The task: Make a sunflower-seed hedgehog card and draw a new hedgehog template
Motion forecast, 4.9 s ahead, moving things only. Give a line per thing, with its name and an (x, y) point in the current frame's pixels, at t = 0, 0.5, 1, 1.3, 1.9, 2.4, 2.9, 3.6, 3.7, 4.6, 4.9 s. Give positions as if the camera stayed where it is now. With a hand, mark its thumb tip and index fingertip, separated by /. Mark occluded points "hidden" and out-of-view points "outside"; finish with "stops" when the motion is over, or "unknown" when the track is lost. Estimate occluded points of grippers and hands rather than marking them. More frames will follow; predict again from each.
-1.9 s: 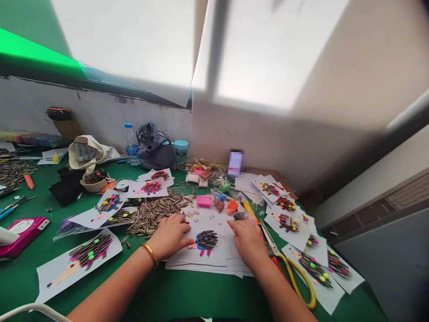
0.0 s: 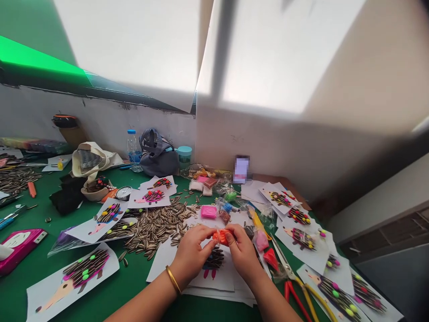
bag of orange clay: (221, 236) (221, 236) (223, 237) (222, 238) (223, 236) (224, 236) (224, 235) (236, 223) stops
small orange clay ball: hidden hidden hidden hidden hidden hidden hidden (207, 225) (208, 226) (213, 241) (217, 239)
left hand: (217, 240)/(219, 234) (214, 238)/(216, 232) (213, 237)/(217, 233) (211, 235)/(212, 236) (211, 234)/(211, 233) (208, 231)/(211, 229) (208, 232)/(207, 231) (206, 229)/(209, 222) (208, 229)/(211, 226) (214, 239)/(210, 243) (211, 234)/(216, 242)
right hand: (228, 232)/(223, 234) (223, 238)/(221, 235) (223, 239)/(223, 236) (221, 239)/(222, 237) (223, 238)/(224, 236) (223, 237)/(224, 235) (225, 236)/(225, 231) (237, 224)/(240, 221) (237, 223)/(240, 220) (217, 245)/(214, 237) (221, 241)/(217, 240)

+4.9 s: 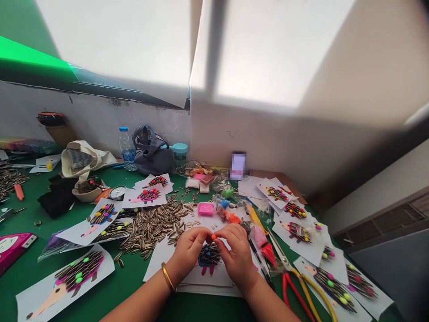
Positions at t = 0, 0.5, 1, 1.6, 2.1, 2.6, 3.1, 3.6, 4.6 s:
left hand: (207, 232)/(213, 240) (212, 238)/(214, 240) (214, 239)/(217, 252) (214, 242)/(217, 253) (211, 235)/(214, 244) (216, 244)/(218, 253) (217, 245)/(218, 251) (216, 245)/(215, 253) (196, 227)/(219, 227)
right hand: (217, 239)/(213, 238) (221, 240)/(215, 240) (215, 247)/(211, 243) (217, 247)/(212, 242) (216, 251)/(209, 232) (220, 250)/(213, 242) (219, 252)/(212, 239) (218, 249)/(213, 244) (211, 256)/(201, 249)

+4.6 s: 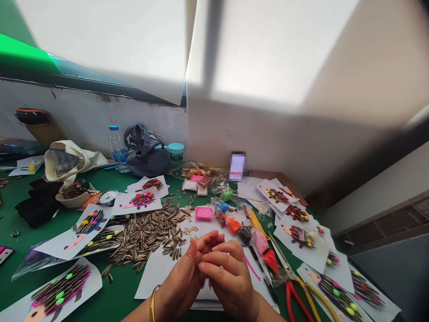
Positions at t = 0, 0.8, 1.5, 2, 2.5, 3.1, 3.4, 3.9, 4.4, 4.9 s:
small orange clay ball: hidden hidden hidden hidden (191, 259) hidden hidden hidden (194, 272) (214, 248)
left hand: (193, 239)/(219, 237) (176, 227)/(206, 222) (175, 226)/(204, 221) (176, 226)/(205, 222) (175, 225)/(203, 219) (178, 226)/(206, 222) (179, 226)/(206, 222) (180, 226)/(205, 222) (187, 229)/(211, 226) (214, 245)/(214, 254)
right hand: (210, 273)/(199, 266) (190, 305)/(190, 251) outside/(181, 265) (187, 311)/(186, 257) (191, 301)/(190, 256) (190, 297)/(190, 254) (190, 297)/(188, 257) (191, 295)/(186, 268) (200, 272)/(193, 268) (217, 253)/(214, 248)

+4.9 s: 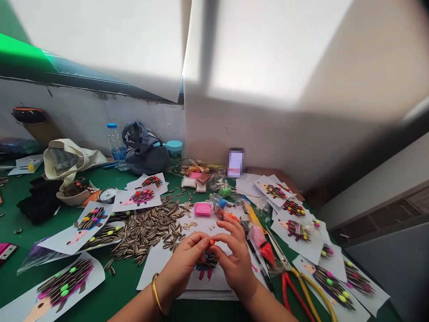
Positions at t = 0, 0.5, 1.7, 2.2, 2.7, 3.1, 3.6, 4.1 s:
bag of orange clay: (232, 218) (232, 218) (232, 218) (232, 218) (232, 218) (232, 218) (226, 222) (211, 238)
small orange clay ball: (212, 241) (212, 239) (204, 247) stops
left hand: (211, 238)/(212, 247) (202, 232)/(208, 241) (194, 247)/(204, 248) (194, 248)/(204, 249) (194, 248)/(203, 250) (193, 247)/(203, 249) (199, 236)/(203, 233) (204, 237)/(207, 233)
right hand: (214, 246)/(212, 241) (216, 241)/(213, 239) (212, 247)/(206, 246) (211, 246)/(205, 247) (210, 247)/(206, 247) (214, 238)/(212, 234) (228, 226)/(227, 217) (214, 243)/(210, 232)

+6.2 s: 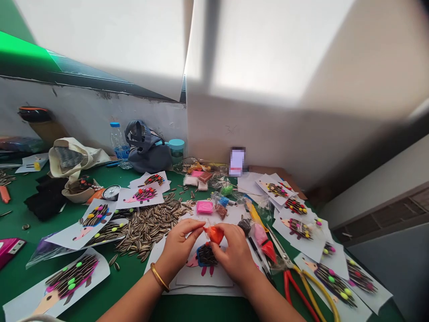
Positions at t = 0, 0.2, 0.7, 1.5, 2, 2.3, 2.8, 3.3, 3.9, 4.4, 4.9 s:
bag of orange clay: (215, 234) (214, 235) (218, 230) (233, 218) stops
small orange clay ball: hidden (203, 232) (202, 229) (203, 235) (212, 236) hidden hidden hidden hidden (217, 243) (209, 251)
left hand: (202, 229)/(206, 225) (204, 231)/(204, 230) (199, 225)/(200, 225) (207, 232)/(205, 239) (211, 235)/(216, 241) (200, 226)/(218, 227) (187, 216)/(215, 218) (186, 214)/(214, 218) (184, 213)/(210, 216) (179, 209)/(197, 209) (182, 212)/(194, 213)
right hand: (216, 241)/(214, 230) (214, 242)/(213, 231) (218, 237)/(218, 225) (212, 245)/(211, 230) (218, 239)/(211, 232) (205, 250)/(205, 224) (204, 251)/(205, 224) (198, 260)/(198, 231) (207, 249)/(198, 239) (218, 242)/(219, 242) (212, 253)/(210, 252)

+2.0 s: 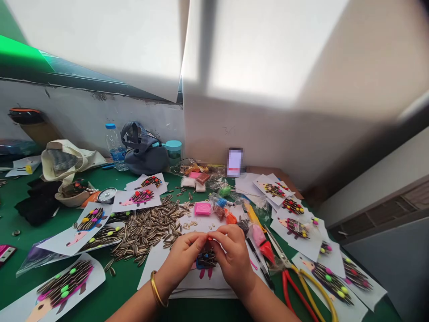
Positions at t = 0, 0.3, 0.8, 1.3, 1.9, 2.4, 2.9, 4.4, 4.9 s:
small orange clay ball: (210, 238) hidden hidden hidden hidden (214, 245) (207, 254) stops
left hand: (209, 237)/(214, 243) (197, 229)/(216, 229) (185, 218)/(212, 220) (184, 217)/(211, 220) (181, 215)/(208, 218) (176, 211)/(194, 211) (179, 214)/(192, 215) stops
right hand: (216, 241)/(209, 234) (203, 253)/(203, 227) (202, 254)/(203, 226) (196, 263)/(196, 233) (204, 252)/(195, 242) (216, 244)/(217, 244) (210, 256)/(208, 254) (209, 256)/(211, 257) (208, 256)/(210, 260)

